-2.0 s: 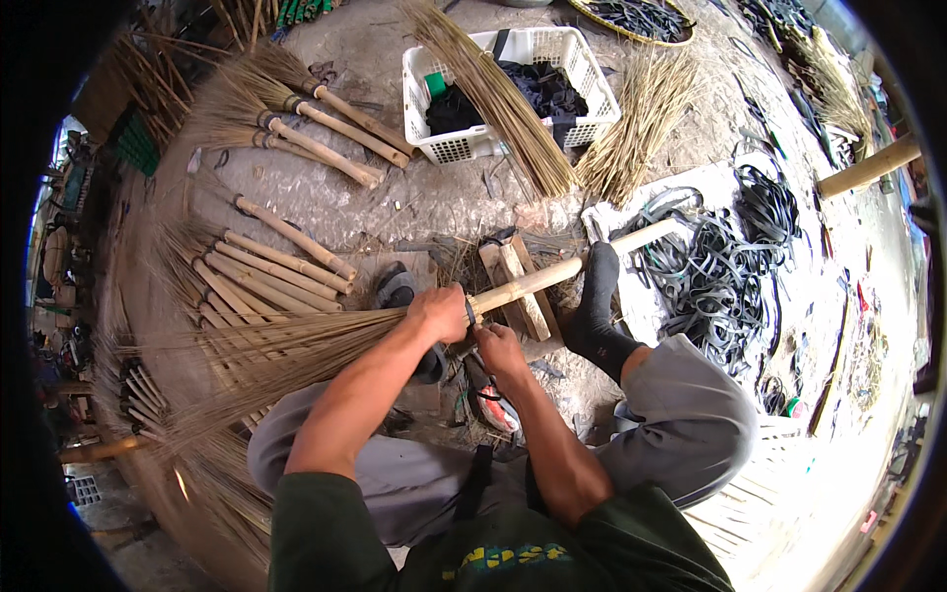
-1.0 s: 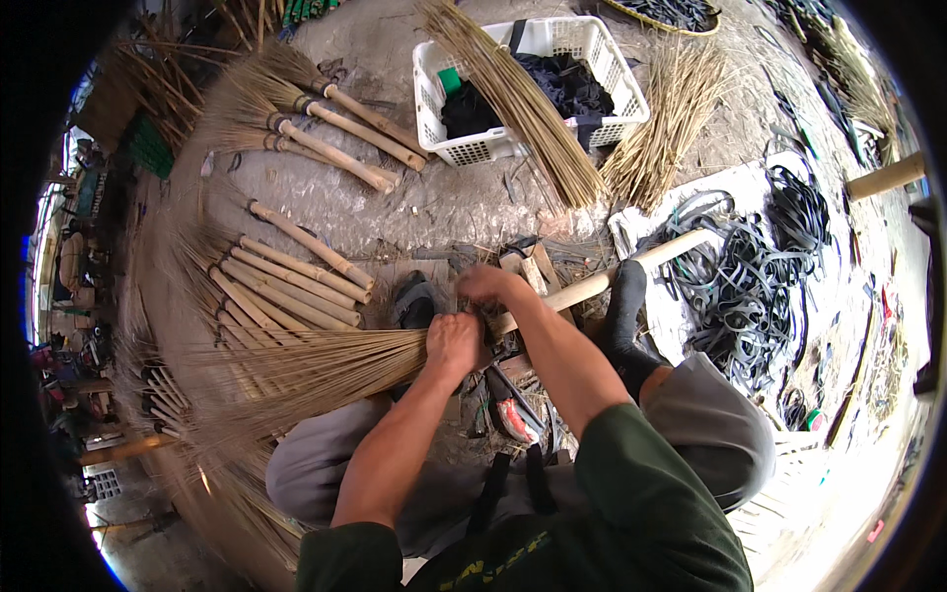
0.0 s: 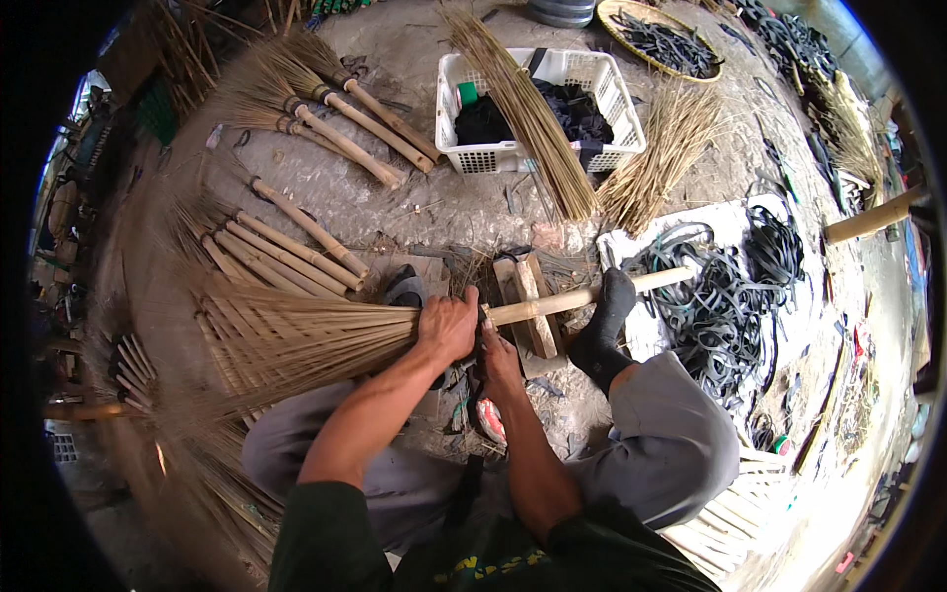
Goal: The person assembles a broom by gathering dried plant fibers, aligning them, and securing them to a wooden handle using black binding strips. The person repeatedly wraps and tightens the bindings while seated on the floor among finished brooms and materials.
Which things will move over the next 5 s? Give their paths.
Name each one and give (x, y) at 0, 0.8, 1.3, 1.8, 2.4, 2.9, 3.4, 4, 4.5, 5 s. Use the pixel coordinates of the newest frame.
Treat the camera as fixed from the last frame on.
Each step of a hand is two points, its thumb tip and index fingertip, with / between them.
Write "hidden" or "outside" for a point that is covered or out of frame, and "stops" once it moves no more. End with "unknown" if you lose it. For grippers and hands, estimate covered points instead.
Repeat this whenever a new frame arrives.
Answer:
straw broom with wooden handle: (414, 326) (406, 325) (409, 320) (417, 318) (416, 319) (413, 308) (416, 314) (417, 310) (417, 309) (413, 302)
right hand: (488, 321)/(476, 337) (495, 316)/(477, 338) (493, 290)/(479, 308) (485, 335)/(481, 340) (492, 307)/(481, 327) (489, 286)/(476, 307) (493, 323)/(485, 340) (494, 312)/(481, 331) (492, 338)/(487, 346) (484, 335)/(480, 346)

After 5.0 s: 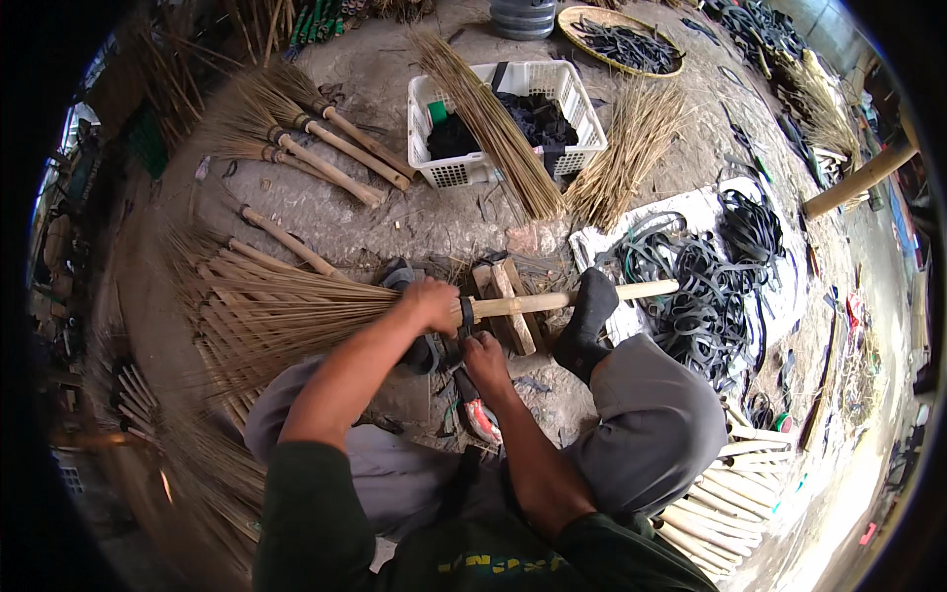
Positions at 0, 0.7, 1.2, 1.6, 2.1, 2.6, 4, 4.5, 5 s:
straw broom with wooden handle: (398, 311) (396, 314) (398, 322) (404, 316) (400, 318) (407, 313) (417, 316) (401, 319) (401, 319)
small thin green tool: hidden hidden hidden hidden hidden hidden hidden (424, 378) (464, 389)
left hand: (450, 332)/(449, 304) (447, 319)/(447, 298) (447, 307)/(447, 305) (446, 319)/(453, 293) (446, 325)/(464, 291) (448, 312)/(449, 296) (445, 442)/(438, 433) (462, 371)/(466, 366) (469, 393)/(465, 386)
right hand: (466, 337)/(464, 348) (461, 333)/(463, 343) (458, 329)/(456, 341) (461, 321)/(458, 332) (467, 322)/(472, 311) (469, 332)/(464, 331) (459, 294)/(462, 296) (466, 332)/(464, 336) (474, 344)/(468, 342)

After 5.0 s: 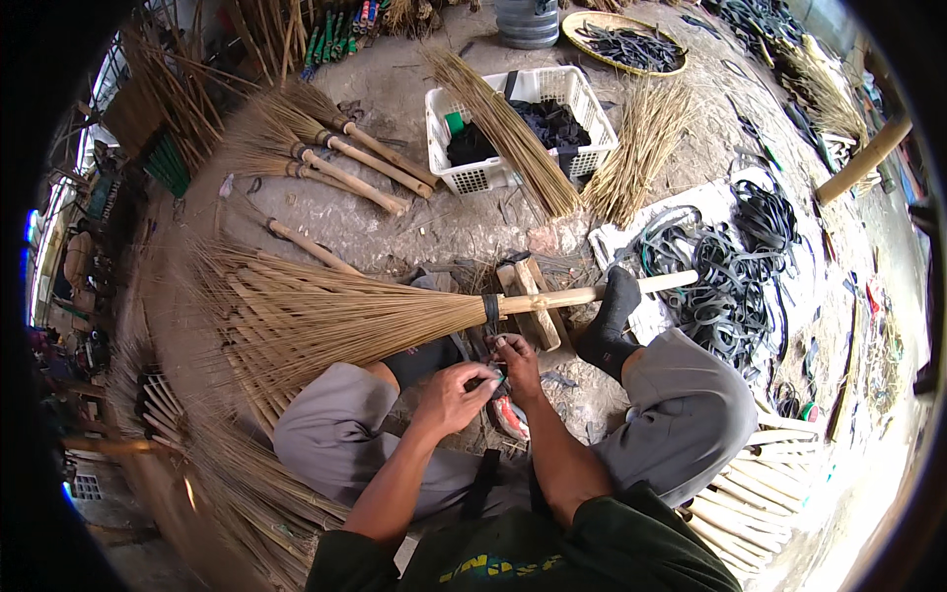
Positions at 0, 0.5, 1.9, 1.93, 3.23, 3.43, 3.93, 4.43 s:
left hand: (496, 384)/(492, 378) (480, 329)/(480, 327) (487, 335)/(473, 323) (485, 331)/(472, 312) (479, 326)/(462, 264) stops
right hand: (500, 341)/(494, 340) (493, 359)/(491, 351) (484, 298)/(484, 294) (486, 297)/(486, 293) (485, 288)/(487, 288) (485, 289)/(488, 289) (484, 294)/(485, 292) (478, 296)/(482, 296)

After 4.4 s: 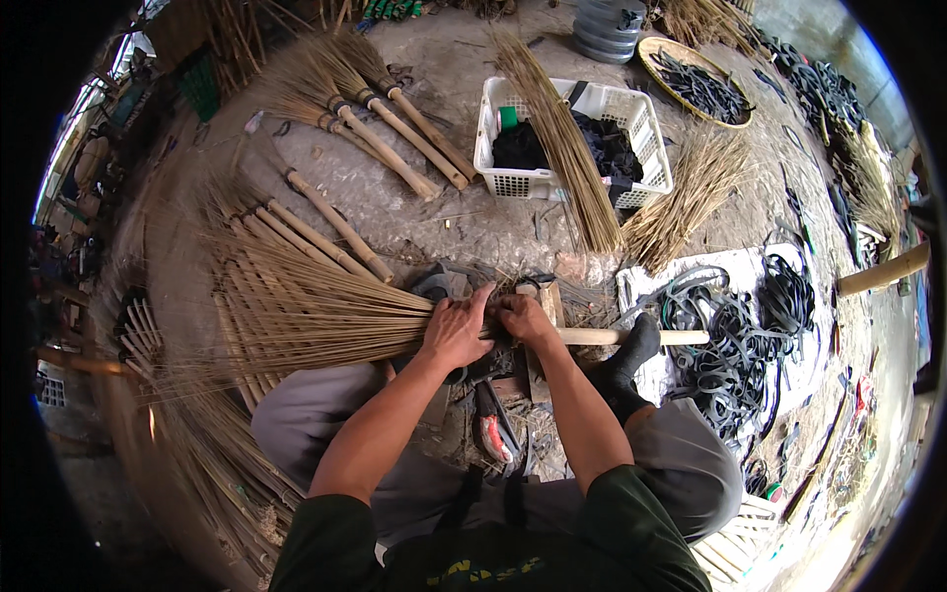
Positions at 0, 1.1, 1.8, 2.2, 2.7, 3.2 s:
left hand: (487, 343)/(487, 281) (486, 344)/(487, 283) (489, 343)/(492, 309) (487, 341)/(491, 313) (494, 335)/(494, 321) (495, 331)/(492, 325)
right hand: (492, 310)/(496, 309) (495, 311)/(497, 308) (513, 330)/(509, 329) (509, 334)/(509, 323) (510, 324)/(509, 321) (488, 300)/(485, 304)

